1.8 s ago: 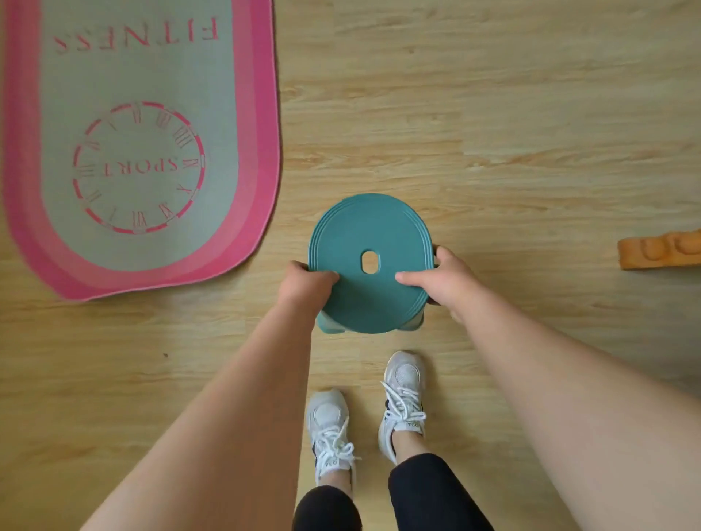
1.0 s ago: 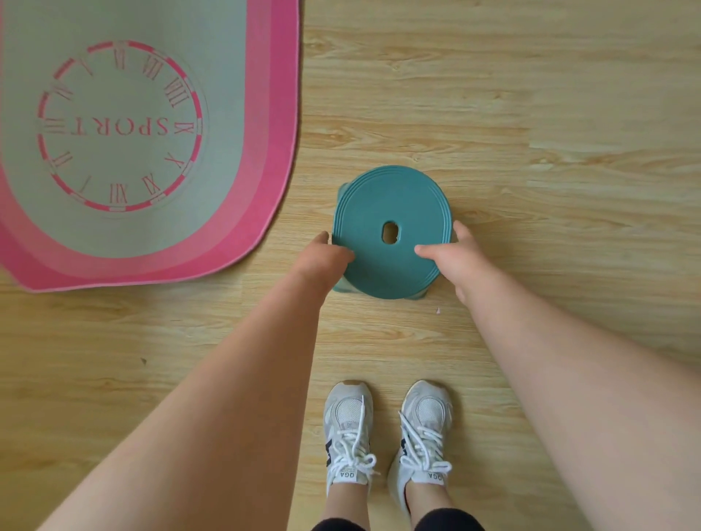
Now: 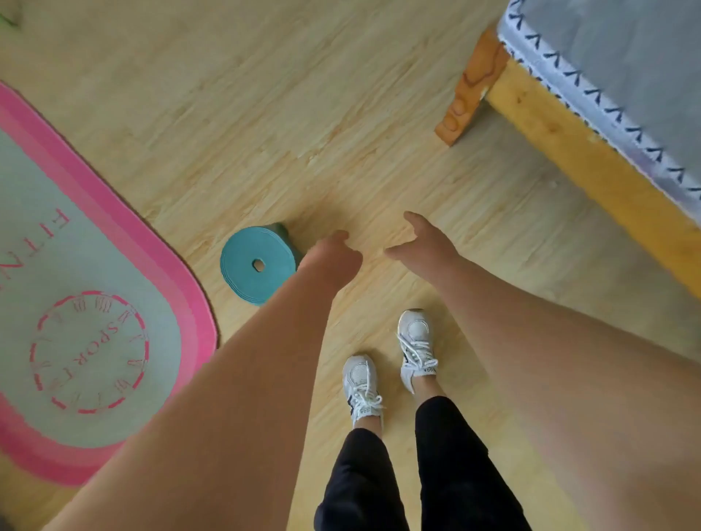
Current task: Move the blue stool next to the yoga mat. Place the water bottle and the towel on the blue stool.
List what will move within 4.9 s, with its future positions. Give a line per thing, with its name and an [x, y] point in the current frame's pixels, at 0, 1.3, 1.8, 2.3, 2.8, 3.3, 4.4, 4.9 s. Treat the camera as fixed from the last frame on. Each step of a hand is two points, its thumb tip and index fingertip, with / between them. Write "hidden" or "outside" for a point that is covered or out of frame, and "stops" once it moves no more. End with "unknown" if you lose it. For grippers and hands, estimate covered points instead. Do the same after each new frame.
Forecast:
white water bottle with red lid: hidden outside outside outside outside outside [282, 226] [231, 243]
left hand: [353, 251]/[343, 231] outside outside outside outside outside [276, 267]/[261, 225] [226, 271]/[207, 243]
right hand: [388, 248]/[406, 211] outside outside outside outside outside [279, 255]/[293, 216] [230, 262]/[228, 236]

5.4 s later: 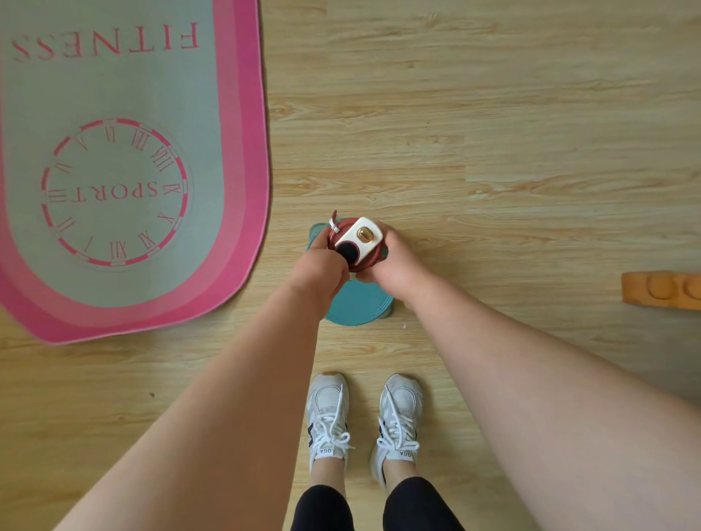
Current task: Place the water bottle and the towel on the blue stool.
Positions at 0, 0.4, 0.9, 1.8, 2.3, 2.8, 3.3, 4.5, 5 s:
white water bottle with red lid: [357, 244] [355, 236] stops
left hand: [337, 279]/[336, 226] [337, 271]/[328, 223] [336, 280]/[314, 245] outside outside outside outside outside outside
right hand: [356, 275]/[360, 228] [356, 262]/[375, 215] [377, 281]/[407, 225] outside outside outside outside outside outside

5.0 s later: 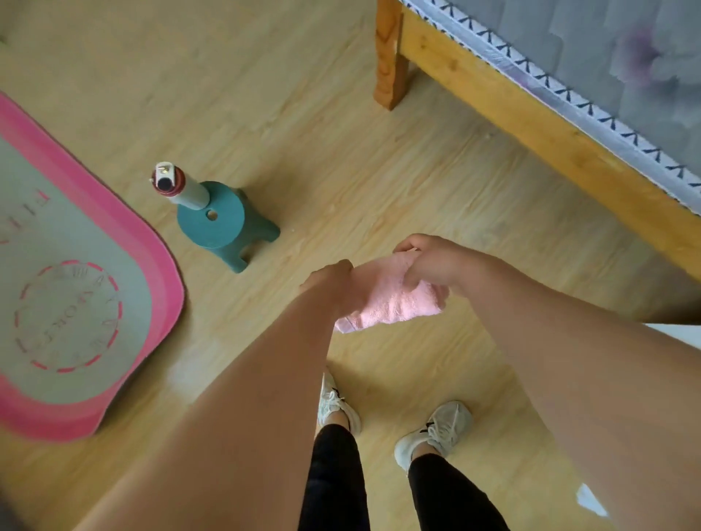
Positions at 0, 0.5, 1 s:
folded pink towel: [388, 293] [241, 252] [199, 227]
left hand: [355, 296]/[350, 281] [190, 273]/[177, 272] [155, 233]/[140, 248]
right hand: [407, 287]/[391, 255] [226, 240]/[236, 219] [183, 205]/[191, 189]

